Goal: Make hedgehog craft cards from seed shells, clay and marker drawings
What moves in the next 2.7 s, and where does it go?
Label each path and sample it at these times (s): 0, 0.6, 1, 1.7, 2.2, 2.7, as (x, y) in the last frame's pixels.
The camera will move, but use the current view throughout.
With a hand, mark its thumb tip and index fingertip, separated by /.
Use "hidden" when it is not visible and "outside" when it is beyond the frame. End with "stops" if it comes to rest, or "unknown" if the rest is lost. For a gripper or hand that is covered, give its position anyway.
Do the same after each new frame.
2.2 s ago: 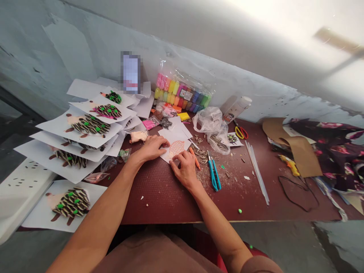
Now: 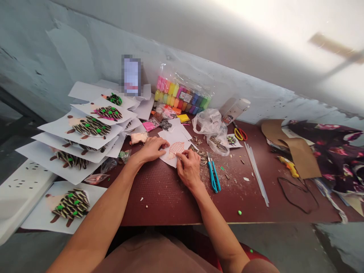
right hand: (179, 159)/(175, 155) (177, 158)/(173, 154) (177, 160)/(172, 156) (173, 163)/(167, 156) (173, 165)/(170, 161) (174, 165)/(170, 161)

